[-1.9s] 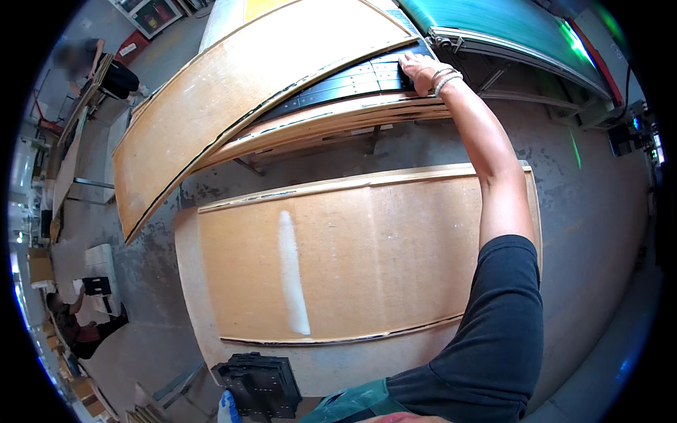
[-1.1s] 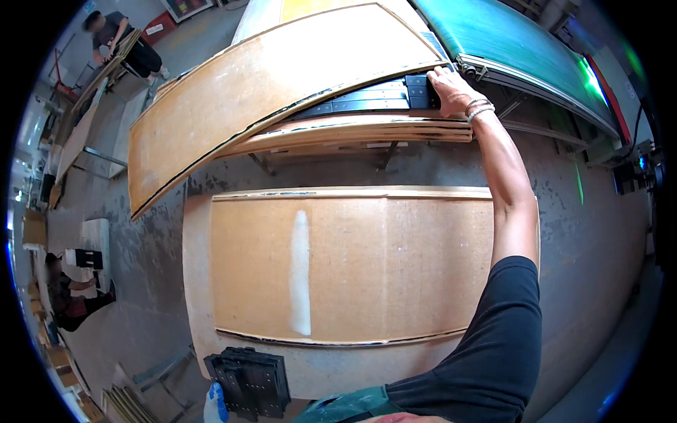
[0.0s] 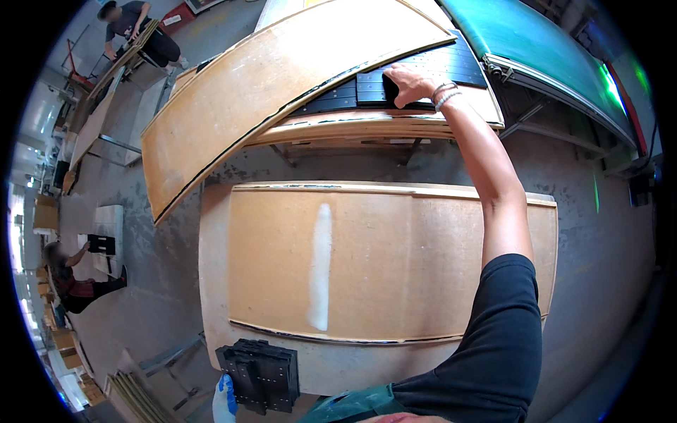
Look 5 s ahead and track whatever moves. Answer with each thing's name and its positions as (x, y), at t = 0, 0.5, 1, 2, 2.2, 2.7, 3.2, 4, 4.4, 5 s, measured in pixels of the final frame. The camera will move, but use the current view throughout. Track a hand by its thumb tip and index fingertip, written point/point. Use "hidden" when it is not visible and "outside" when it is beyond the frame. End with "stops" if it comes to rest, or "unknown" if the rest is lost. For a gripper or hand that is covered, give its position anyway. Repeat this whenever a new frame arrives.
large stack of black drilled slats: (260, 375) (260, 375) (265, 374) (248, 381) (247, 382) (247, 396) (265, 378) (267, 379) (265, 381) (273, 370)
small bunch of black drilled slats: (378, 89) (383, 91) (391, 83) (278, 393) (277, 389) hidden hidden hidden hidden hidden
left hand: (226, 377)/(227, 373) (226, 378)/(230, 376) (235, 380)/(230, 372) (237, 366)/(235, 351) (238, 364)/(237, 350) (209, 383)/(213, 362) (231, 393)/(243, 374) (292, 391)/(282, 376) (268, 395)/(271, 378) (222, 363)/(241, 353)
right hand: (399, 101)/(393, 80) (401, 112)/(399, 82) (415, 89)/(405, 70) (280, 390)/(266, 390) (291, 389)/(274, 391) (256, 386)/(236, 357) (222, 341)/(226, 340) (258, 346)/(260, 331) (264, 341)/(262, 335) (324, 370)/(315, 364)

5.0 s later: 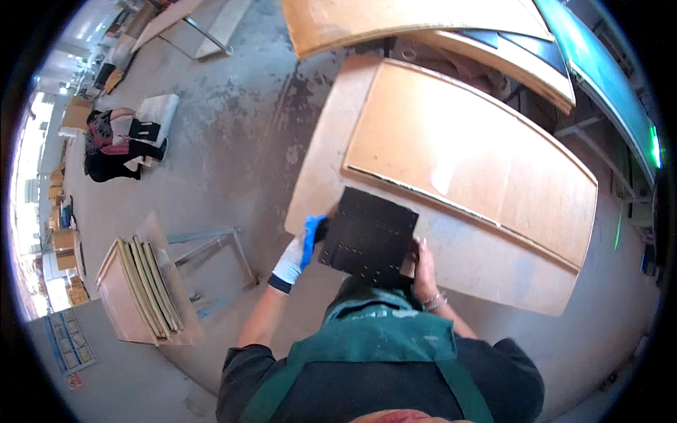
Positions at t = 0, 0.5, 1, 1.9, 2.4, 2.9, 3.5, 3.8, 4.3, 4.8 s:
large stack of black drilled slats: (369, 235) (375, 229) (386, 240) (377, 254) (378, 262) (387, 260) (393, 263) (390, 269) (379, 258) (278, 202)
left hand: (308, 220)/(325, 219) (324, 222)/(337, 213) (346, 234)/(353, 227) (334, 237)/(347, 234) (340, 247)/(353, 244) (348, 247)/(352, 233) (348, 247)/(353, 232) (342, 247)/(351, 236) (331, 265)/(325, 236) (227, 217)/(229, 194)
right hand: (424, 242)/(409, 240) (415, 242)/(397, 231) (414, 258)/(409, 250) (413, 257)/(400, 252) (412, 273)/(397, 269) (415, 276)/(406, 269) (416, 291)/(407, 285) (416, 295)/(408, 288) (422, 272)/(409, 266) (334, 201)/(323, 198)

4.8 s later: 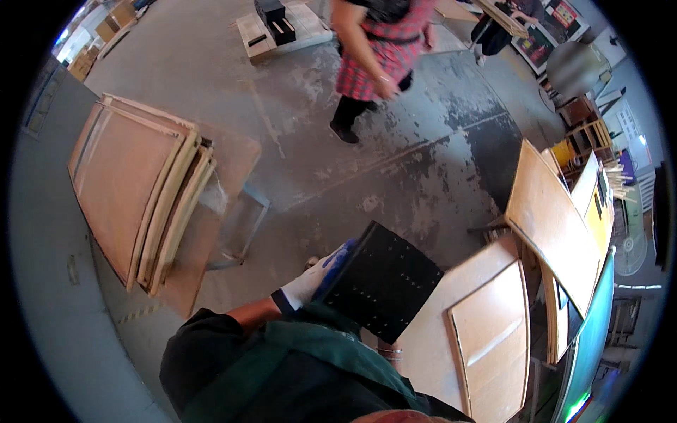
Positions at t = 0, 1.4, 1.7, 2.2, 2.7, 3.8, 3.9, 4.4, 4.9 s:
large stack of black drilled slats: (381, 281) (314, 38) (295, 22) (272, 12) (269, 19) (268, 40) stops
left hand: (349, 273)/(353, 244) (292, 36)/(289, 30) (274, 18)/(275, 16) (254, 11)/(256, 9) (256, 6)/(261, 9) (259, 33)/(264, 32) (259, 33)/(263, 35) (257, 32)/(259, 34) (256, 32)/(258, 33)
right hand: (407, 302)/(396, 291) (342, 45)/(333, 48) (320, 28)/(313, 31) (289, 15)/(284, 18) (278, 31)/(275, 32) (267, 48)/(268, 48) (267, 47)/(268, 47) (268, 54)/(268, 56) (271, 44)/(273, 49)

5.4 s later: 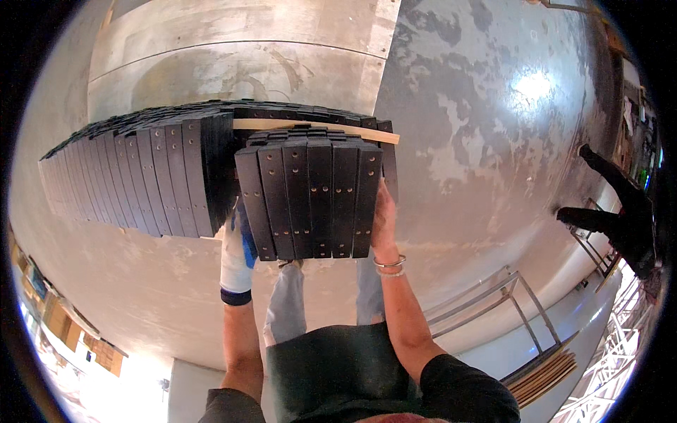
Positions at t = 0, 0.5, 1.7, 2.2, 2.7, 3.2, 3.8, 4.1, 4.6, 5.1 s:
large stack of black drilled slats: (311, 199) (306, 199) (260, 195) (275, 200) (275, 193) (276, 186) (277, 189) (272, 219) stops
left hand: (240, 213)/(244, 196) (252, 221)/(252, 200) (238, 246)/(264, 226) (336, 198)/(310, 180) (325, 207)/(297, 186) (321, 208)/(303, 188) (315, 204)/(285, 184) (249, 248)/(276, 246) outside/(348, 390) unknown
right hand: (372, 191)/(365, 181) (391, 209)/(373, 201) (330, 190)/(336, 174) (284, 82)/(291, 84) (428, 83)/(412, 84) (369, 158)/(394, 156) (263, 105)/(278, 118) (419, 150)/(408, 158) (368, 378)/(365, 382) (416, 375)/(411, 365)

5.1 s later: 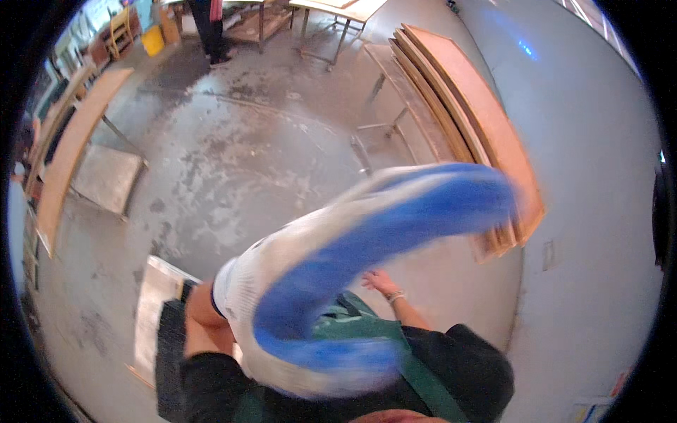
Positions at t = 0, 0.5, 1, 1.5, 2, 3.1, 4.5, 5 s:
wooden tray with a white streak: (341, 2) (341, 2) (341, 2) (341, 2) (341, 2) (356, 2) (351, 26) (369, 21)
left hand: (323, 387)/(428, 233) (472, 138)/(519, 90) outside outside/(350, 2) (298, 36)/(301, 40) (300, 25)/(298, 31) (333, 29)/(332, 33) (358, 22)/(357, 29)
right hand: (365, 273)/(362, 274) (391, 253)/(390, 255) (375, 162)/(373, 168) (351, 65)/(349, 71) (359, 25)/(358, 30) (357, 27)/(359, 32) (352, 10)/(349, 8) (335, 48)/(326, 54)

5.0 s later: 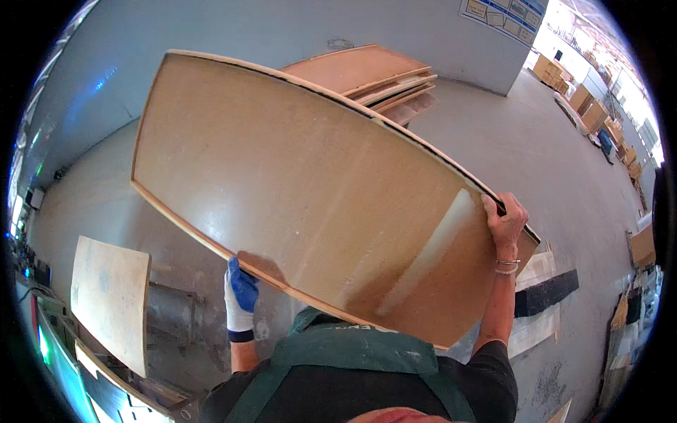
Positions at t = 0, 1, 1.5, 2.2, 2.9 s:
wooden tray with a white streak: (323, 196) (362, 87) (323, 87) (337, 74) (337, 74)
left hand: (229, 258)/(246, 257) (317, 149)/(327, 149) (373, 177)/(377, 172) (435, 140)/(433, 136) (426, 139)/(419, 134)
right hand: (485, 196)/(496, 202) (393, 36)/(404, 39) (383, 59)/(376, 62) (418, 67)/(420, 76) (338, 69)/(333, 76)

